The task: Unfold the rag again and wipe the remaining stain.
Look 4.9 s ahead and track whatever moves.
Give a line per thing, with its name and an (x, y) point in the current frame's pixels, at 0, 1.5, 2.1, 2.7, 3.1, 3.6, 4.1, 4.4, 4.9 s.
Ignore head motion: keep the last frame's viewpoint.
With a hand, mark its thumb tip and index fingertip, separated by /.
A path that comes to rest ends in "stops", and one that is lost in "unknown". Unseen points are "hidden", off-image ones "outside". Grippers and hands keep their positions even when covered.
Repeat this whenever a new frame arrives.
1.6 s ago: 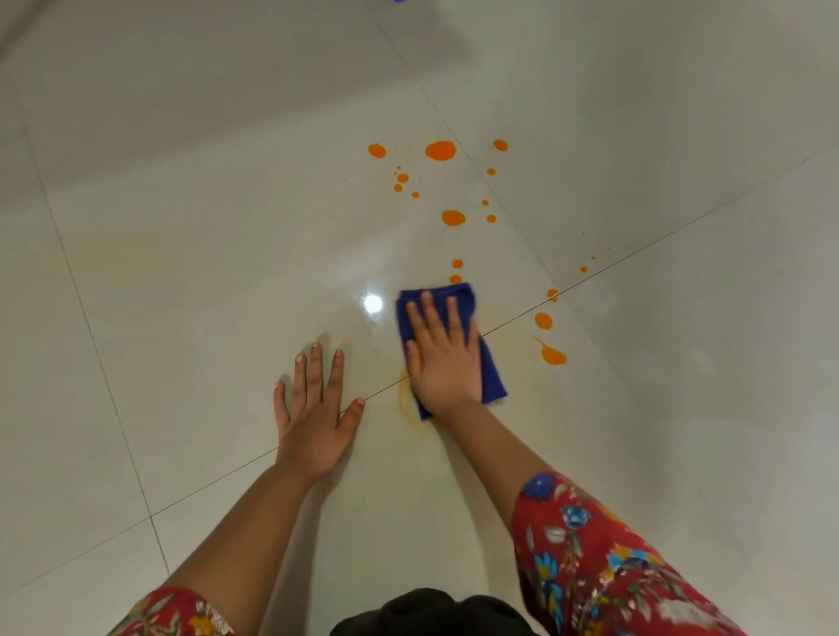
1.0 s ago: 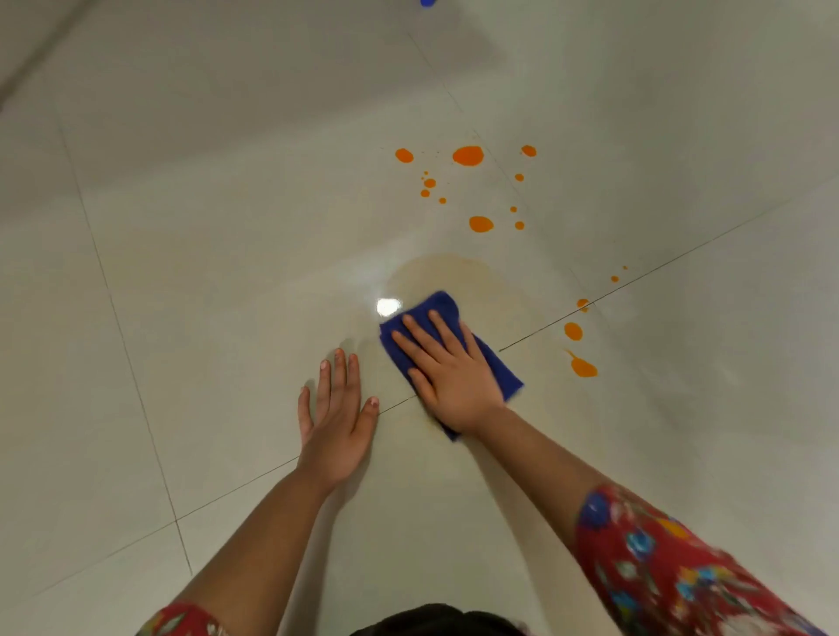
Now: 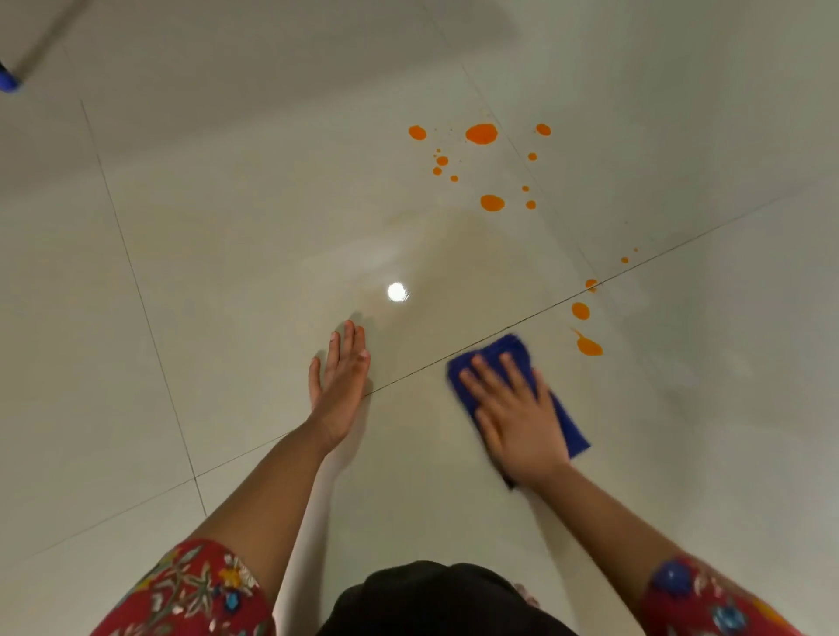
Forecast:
blue rag: (516, 408) (624, 415) (611, 322) (566, 323) (577, 289) (628, 233) (603, 244) (613, 312) (588, 261)
left hand: (358, 354)/(360, 323) (473, 338)/(466, 298) (486, 325)/(475, 283) (499, 300)/(489, 256) (501, 301)/(486, 262) (500, 303)/(484, 264) (499, 305)/(485, 265) (494, 303)/(483, 267) (449, 268)/(446, 232)
right hand: (481, 410)/(469, 369) (609, 401)/(624, 362) (580, 303)/(592, 277) (538, 305)/(537, 271) (555, 269)/(561, 239) (611, 213)/(626, 187) (578, 228)/(582, 198) (581, 310)/(564, 278) (564, 249)/(555, 216)

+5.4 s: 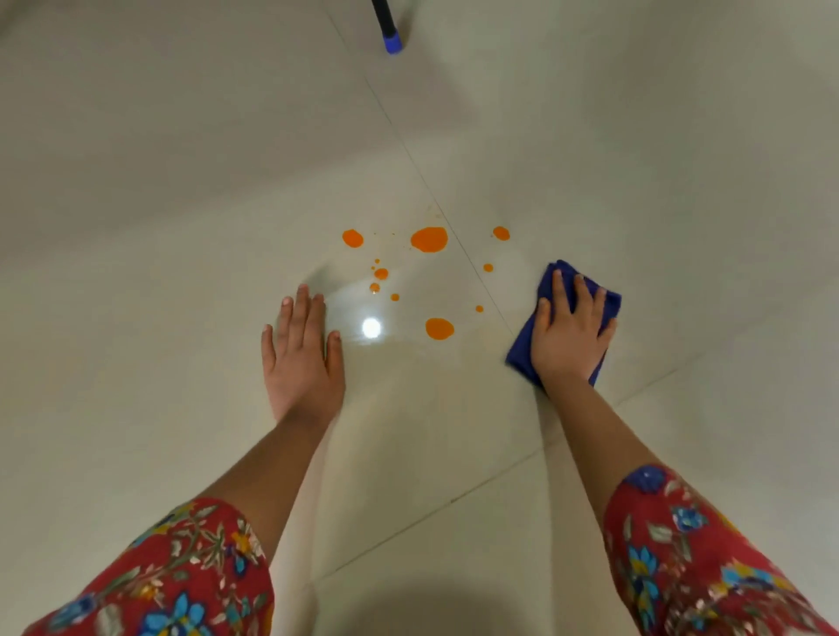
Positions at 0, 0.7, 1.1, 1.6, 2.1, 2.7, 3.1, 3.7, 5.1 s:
blue rag: (565, 329) (503, 274) (475, 245) (406, 255) (376, 235) (396, 275) (393, 281) (391, 283) (495, 316)
left hand: (330, 334)/(312, 297) (332, 328)/(308, 292) (334, 329)/(310, 294) (324, 330)/(302, 293) (325, 331)/(293, 297) (316, 330)/(289, 297) (314, 325)/(292, 285) (422, 325)/(409, 323) (373, 358)/(375, 330)
right hand: (546, 303)/(562, 277) (479, 259)/(480, 228) (449, 233)/(449, 203) (378, 256)/(364, 226) (346, 236)/(331, 208) (368, 280)/(347, 255) (438, 259)/(413, 255) (446, 290)/(419, 296) (494, 281)/(502, 257)

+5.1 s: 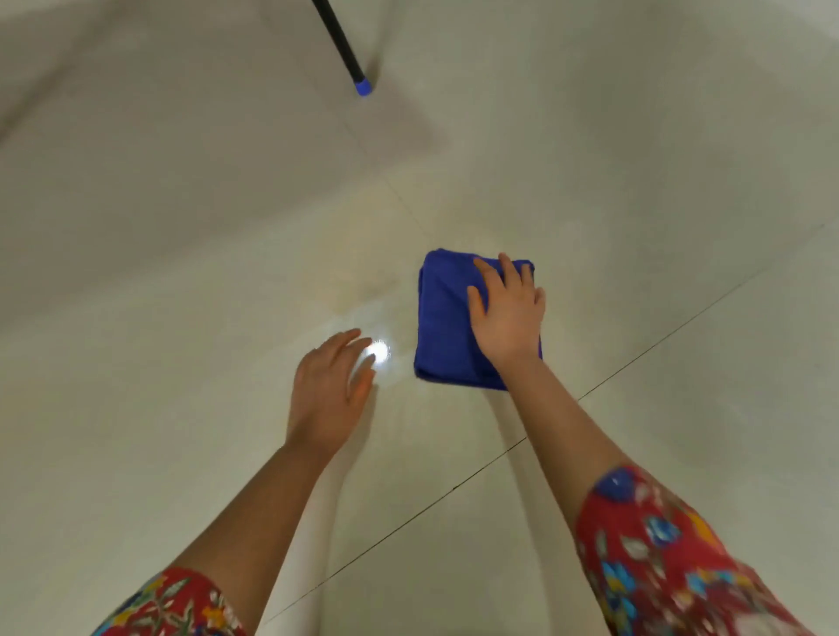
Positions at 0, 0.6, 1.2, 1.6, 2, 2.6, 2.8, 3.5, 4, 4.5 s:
blue rag: (477, 320) (427, 320) (466, 336) (452, 295) (514, 209) (466, 206) (396, 229) (431, 320) (287, 457) (352, 419)
left hand: (367, 369)/(368, 343) (328, 370)/(319, 336) (325, 369)/(316, 337) (327, 370)/(318, 338) (327, 370)/(317, 340) (329, 371)/(318, 341) (329, 371)/(318, 339) (296, 373)/(269, 345) (222, 505)/(192, 477) (303, 488)/(272, 446)
right hand: (471, 288)/(477, 266) (400, 307)/(405, 275) (441, 324)/(446, 290) (422, 284)/(429, 255) (498, 188)/(519, 175) (439, 196)/(445, 173) (367, 227)/(364, 202) (399, 319)/(390, 287) (253, 475)/(231, 443) (323, 429)/(302, 397)

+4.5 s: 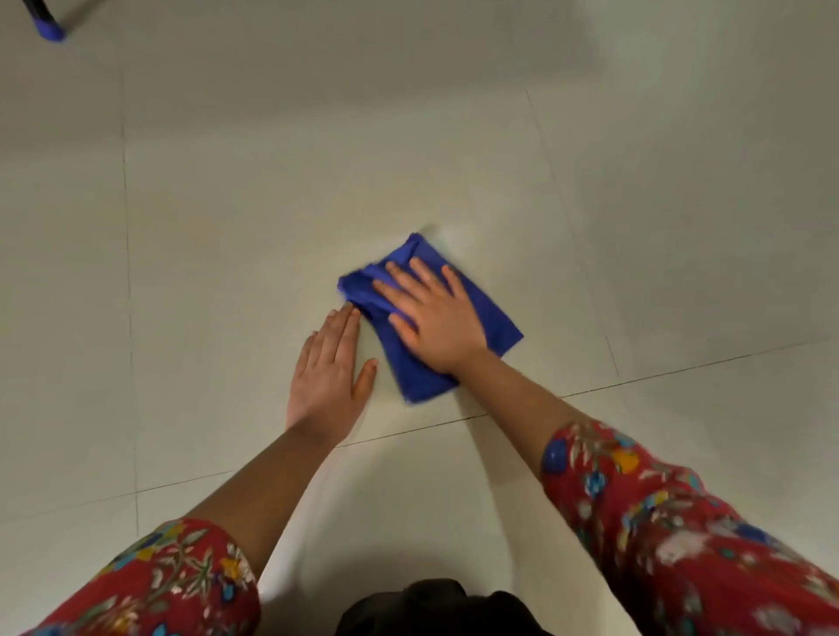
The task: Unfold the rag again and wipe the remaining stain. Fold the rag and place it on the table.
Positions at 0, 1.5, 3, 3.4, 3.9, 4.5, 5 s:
blue rag: (426, 317) (542, 374) (387, 377) (344, 209) hidden hidden hidden
left hand: (372, 358)/(351, 315) (335, 423)/(307, 371) (306, 364)/(311, 360) (185, 129)/(239, 179) unknown
right hand: (399, 316)/(387, 282) (517, 349)/(533, 313) (402, 337)/(377, 333) (401, 145)/(335, 145) unknown

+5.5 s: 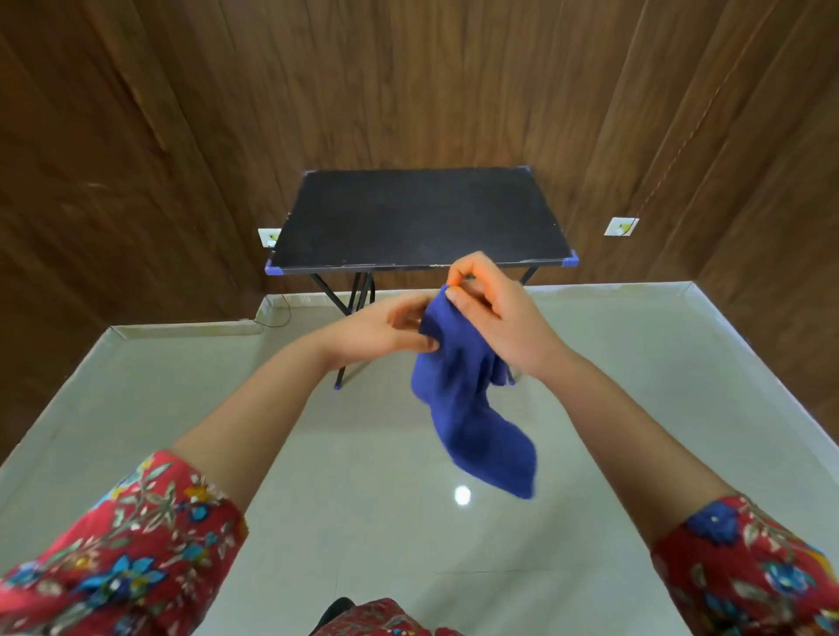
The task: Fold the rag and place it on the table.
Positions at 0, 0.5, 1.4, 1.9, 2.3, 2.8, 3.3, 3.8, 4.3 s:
blue rag: (465, 389) (458, 385) (425, 414) (420, 382) (416, 374) (417, 392) (422, 393) (419, 365) (406, 427)
left hand: (434, 346)/(461, 307) (390, 330)/(370, 327) (322, 357)/(333, 362) (317, 376)/(320, 357) (307, 337)/(307, 340) (358, 332)/(356, 347) (409, 329)/(421, 338) (345, 296)/(373, 304) (362, 446)/(375, 417)
right hand: (451, 290)/(453, 294) (559, 372)/(578, 358) (518, 412)/(518, 405) (543, 381)/(538, 348) (542, 340)/(536, 336) (475, 342)/(478, 343) (438, 384)/(433, 328) (486, 319)/(475, 316) (453, 433)/(448, 401)

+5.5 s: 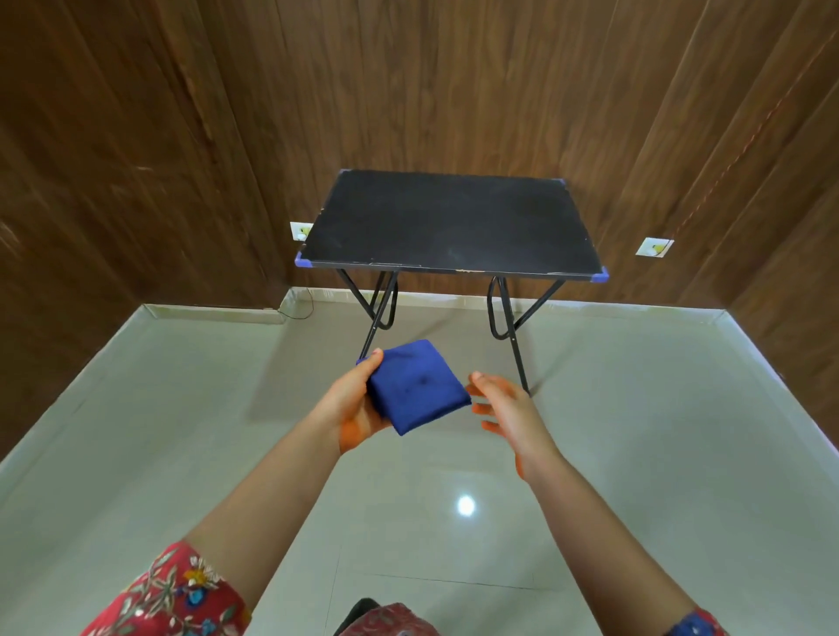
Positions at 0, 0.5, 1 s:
blue rag: (416, 386) (429, 321) (435, 239)
left hand: (383, 355)/(402, 357) (408, 317)/(411, 320) (393, 232)/(396, 232)
right hand: (473, 374)/(465, 380) (439, 316)/(437, 318) (440, 237)/(447, 240)

